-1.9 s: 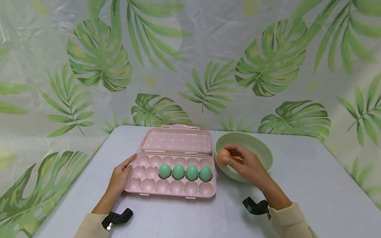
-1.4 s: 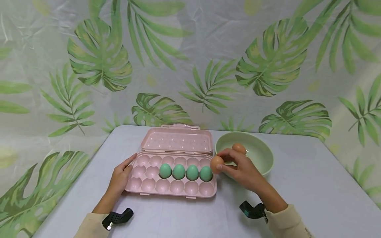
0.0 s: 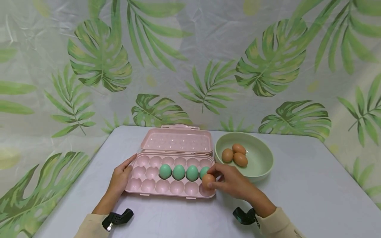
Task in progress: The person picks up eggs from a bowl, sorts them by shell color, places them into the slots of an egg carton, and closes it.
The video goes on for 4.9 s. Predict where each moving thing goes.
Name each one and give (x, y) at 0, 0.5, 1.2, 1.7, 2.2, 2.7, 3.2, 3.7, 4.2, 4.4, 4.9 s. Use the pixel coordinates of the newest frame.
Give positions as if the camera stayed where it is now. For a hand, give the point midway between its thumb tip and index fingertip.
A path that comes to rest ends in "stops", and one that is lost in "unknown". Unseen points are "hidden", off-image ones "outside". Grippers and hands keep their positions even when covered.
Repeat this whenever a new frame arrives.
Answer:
right hand: (209, 179) (209, 182) (209, 184) (209, 183) (213, 177) (218, 170) (224, 163) (234, 154) (238, 148) (239, 148) (242, 150)

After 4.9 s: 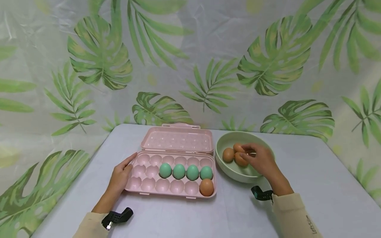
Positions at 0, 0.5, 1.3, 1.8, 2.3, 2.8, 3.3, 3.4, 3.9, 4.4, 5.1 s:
right hand: (243, 150) (242, 151) (240, 153) (239, 156) (237, 160) (237, 160) (237, 160) (237, 160) (237, 157) (238, 155) (237, 152)

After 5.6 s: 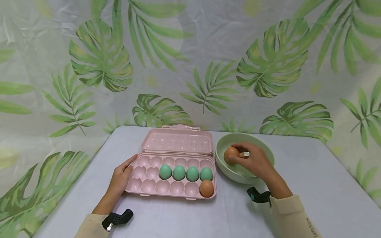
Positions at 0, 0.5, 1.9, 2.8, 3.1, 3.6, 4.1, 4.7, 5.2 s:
brown egg: (232, 155) (224, 155) (201, 167) (196, 177) (193, 179) (192, 183) (192, 187) stops
right hand: (232, 152) (224, 153) (202, 164) (196, 175) (194, 177) (194, 180) (194, 184) (194, 184) (197, 178)

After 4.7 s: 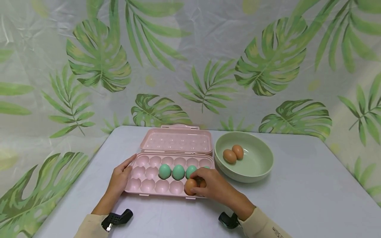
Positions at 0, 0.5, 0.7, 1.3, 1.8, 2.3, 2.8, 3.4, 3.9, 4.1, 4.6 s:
right hand: (194, 183) (197, 177) (199, 174) (209, 163) (215, 157) (222, 147) (226, 146) (230, 147) (231, 148) (230, 149) (229, 151)

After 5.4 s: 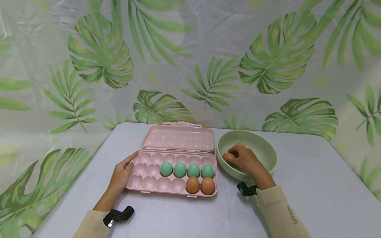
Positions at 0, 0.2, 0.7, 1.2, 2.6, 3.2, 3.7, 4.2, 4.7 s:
brown egg: (229, 158) (229, 158) (229, 159) (229, 159) (228, 151) (225, 147) (220, 149) (211, 153) (205, 157)
right hand: (229, 154) (229, 155) (230, 155) (230, 155) (228, 149) (225, 146) (219, 147) (211, 150) (204, 155)

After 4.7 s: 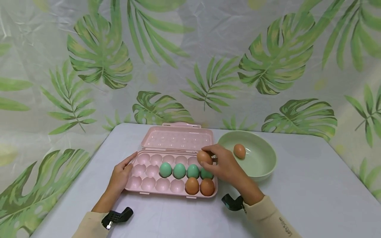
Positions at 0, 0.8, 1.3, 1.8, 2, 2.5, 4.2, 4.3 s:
brown egg: (204, 158) (195, 164) (192, 167) (187, 169) (186, 170) (180, 172) (177, 182) (177, 183)
right hand: (204, 155) (196, 161) (191, 165) (187, 167) (186, 168) (181, 170) (178, 181) (179, 181)

